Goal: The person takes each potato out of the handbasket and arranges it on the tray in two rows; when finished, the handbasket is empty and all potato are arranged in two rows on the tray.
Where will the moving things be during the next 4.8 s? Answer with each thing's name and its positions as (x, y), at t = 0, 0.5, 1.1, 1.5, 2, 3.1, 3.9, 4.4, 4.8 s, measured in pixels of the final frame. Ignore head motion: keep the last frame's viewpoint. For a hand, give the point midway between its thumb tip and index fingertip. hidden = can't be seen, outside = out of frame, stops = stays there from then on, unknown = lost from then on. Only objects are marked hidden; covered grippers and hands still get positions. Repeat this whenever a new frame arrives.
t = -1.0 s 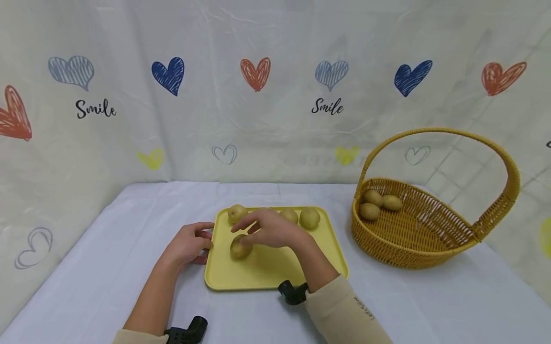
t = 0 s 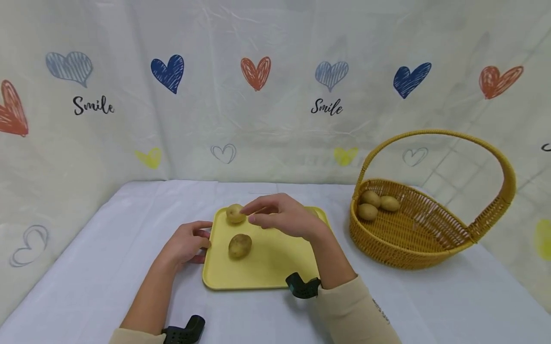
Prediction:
right hand: (252, 218) (268, 205) (286, 198) (301, 189) (322, 175) (367, 161) (371, 173) (375, 184) (378, 188)

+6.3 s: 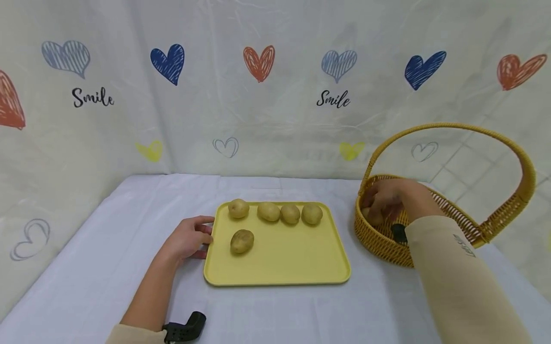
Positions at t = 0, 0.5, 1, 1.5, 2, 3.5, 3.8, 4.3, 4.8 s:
round brown potato: (374, 215) (374, 216) (374, 210) (382, 195) (384, 183) (338, 188) (329, 192) (307, 200) (290, 212)
right hand: (374, 212) (374, 213) (376, 205) (386, 190) (386, 179) (346, 185) (335, 192) (312, 201) (295, 211)

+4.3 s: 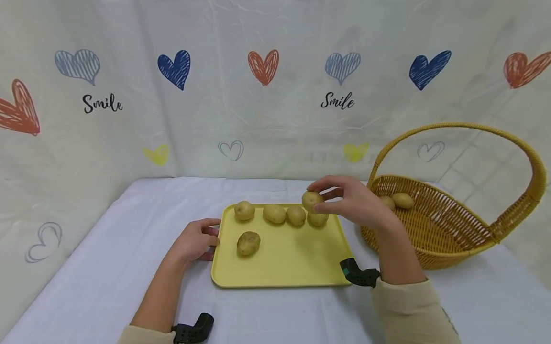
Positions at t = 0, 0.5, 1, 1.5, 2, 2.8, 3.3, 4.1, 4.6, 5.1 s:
round brown potato: (313, 202) (296, 214) (284, 227) (282, 237) (279, 241) stops
right hand: (318, 202) (301, 212) (287, 227) (286, 237) (285, 242) (284, 239) (286, 225) (301, 211) (315, 201) (334, 188)

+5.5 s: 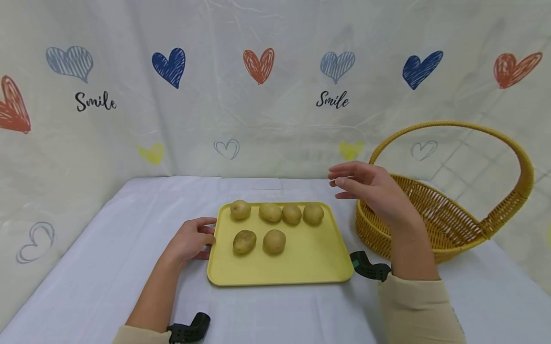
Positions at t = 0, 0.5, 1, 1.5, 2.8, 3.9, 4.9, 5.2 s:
round brown potato: (378, 203) (378, 203) (378, 203) (378, 203) (378, 203) (377, 203) (386, 190) (388, 186)
right hand: (341, 177) (351, 173) (364, 174) (376, 183) (383, 194) (381, 204) (389, 186) (391, 179)

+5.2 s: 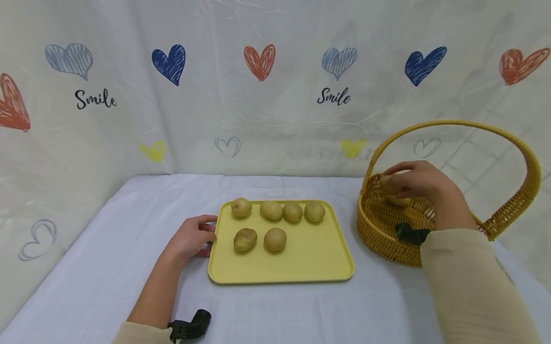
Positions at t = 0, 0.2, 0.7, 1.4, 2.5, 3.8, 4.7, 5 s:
round brown potato: (390, 184) (391, 183) (391, 178) (387, 172) (340, 181) (313, 210) (303, 234) (301, 236)
right hand: (393, 177) (395, 174) (396, 167) (397, 162) (349, 177) (319, 207) (307, 235) (307, 240)

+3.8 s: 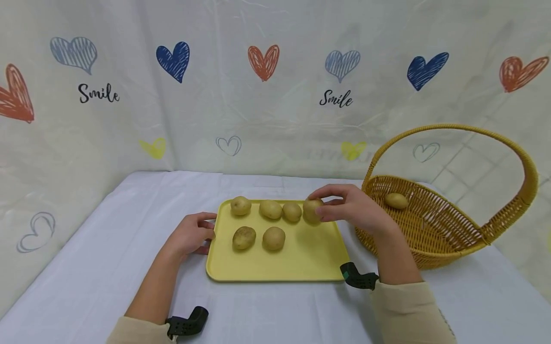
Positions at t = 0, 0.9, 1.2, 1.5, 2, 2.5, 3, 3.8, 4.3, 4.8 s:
round brown potato: (313, 210) (302, 233) (301, 235) stops
right hand: (319, 207) (306, 235) (306, 240) (304, 240) (306, 229) (310, 215) (322, 204) (352, 184) (364, 177) (375, 180)

